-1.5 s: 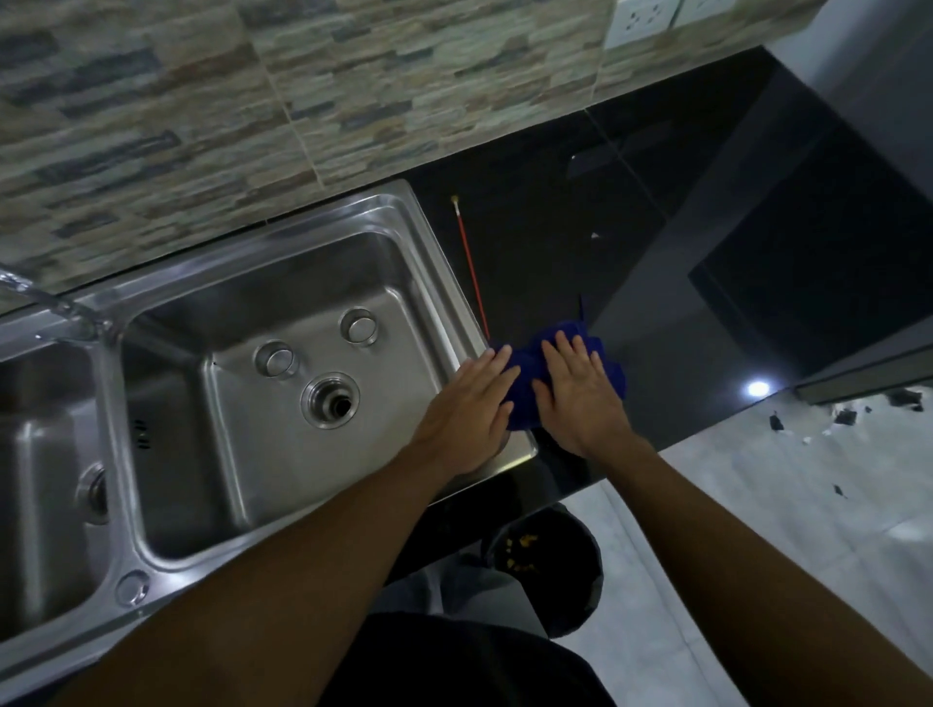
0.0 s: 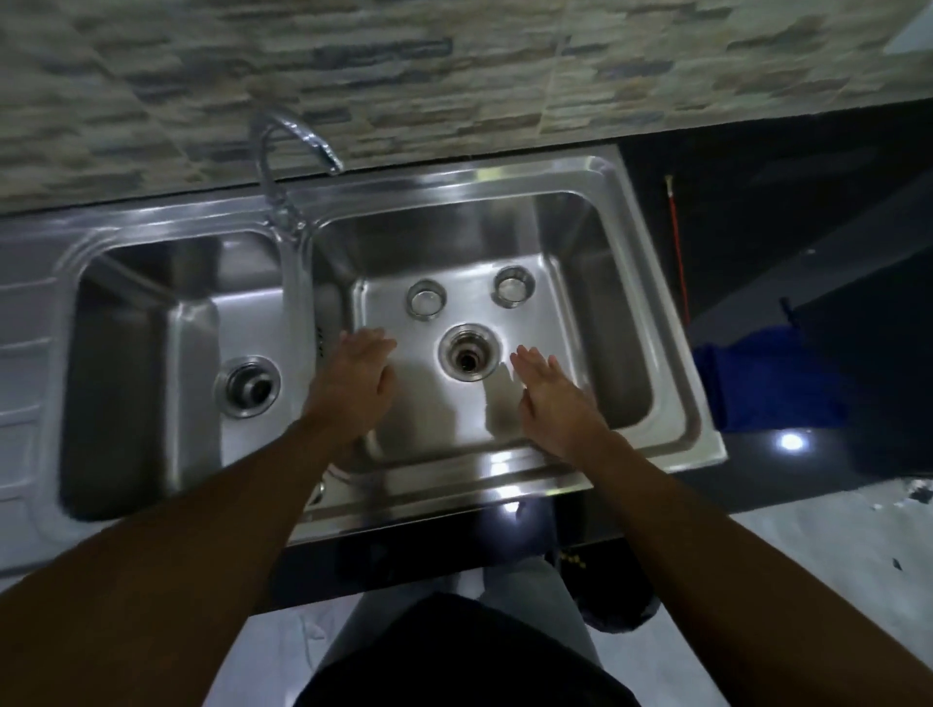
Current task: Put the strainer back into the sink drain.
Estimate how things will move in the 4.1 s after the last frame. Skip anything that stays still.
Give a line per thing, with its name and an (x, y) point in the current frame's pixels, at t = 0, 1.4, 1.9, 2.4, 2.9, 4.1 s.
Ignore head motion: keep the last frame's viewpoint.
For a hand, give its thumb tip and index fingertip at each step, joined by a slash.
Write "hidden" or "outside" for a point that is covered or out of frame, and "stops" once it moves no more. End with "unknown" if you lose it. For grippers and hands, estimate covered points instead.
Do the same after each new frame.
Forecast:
round metal sink strainer: (512, 286) (477, 323) (464, 349) stops
round metal sink strainer: (426, 300) (426, 300) (426, 300) (426, 300) (426, 300) (274, 340)
left hand: (386, 370)/(389, 349) (358, 340)/(337, 305) (356, 341)/(330, 303) (356, 343)/(330, 307) (355, 343)/(329, 308) (128, 361)/(126, 331)
right hand: (529, 395)/(518, 349) (475, 348)/(480, 298) (465, 370)/(466, 327) (465, 373)/(469, 339) (441, 344)/(451, 306) (238, 372)/(260, 303)

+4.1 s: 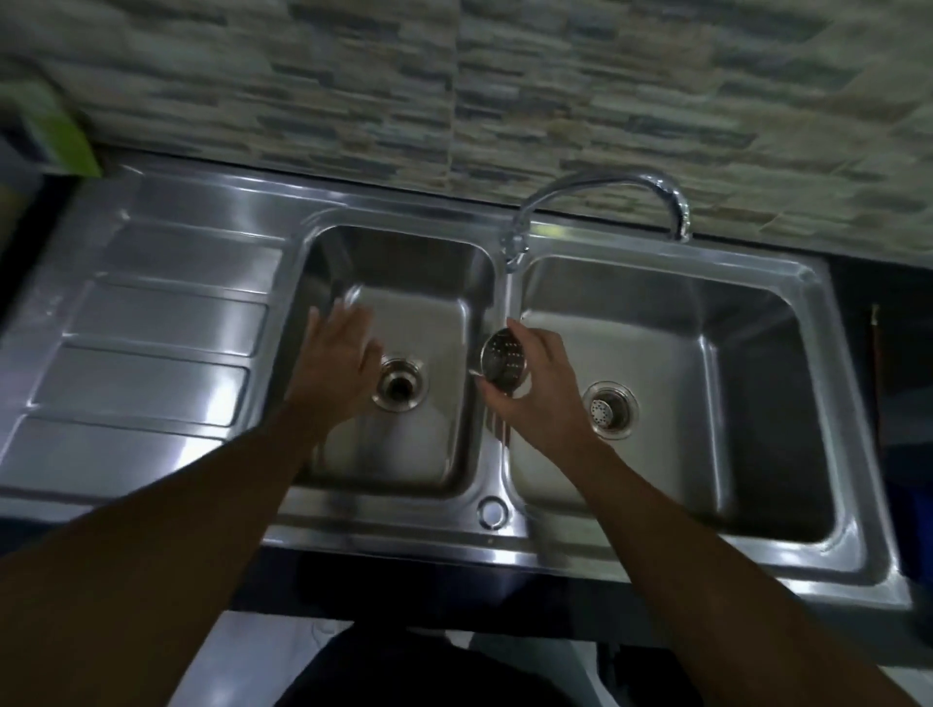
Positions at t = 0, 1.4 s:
round metal sink strainer: (503, 360) (390, 381)
left hand: (373, 342)/(364, 311) (293, 350)/(282, 306)
right hand: (479, 384)/(512, 324) (396, 397)/(388, 359)

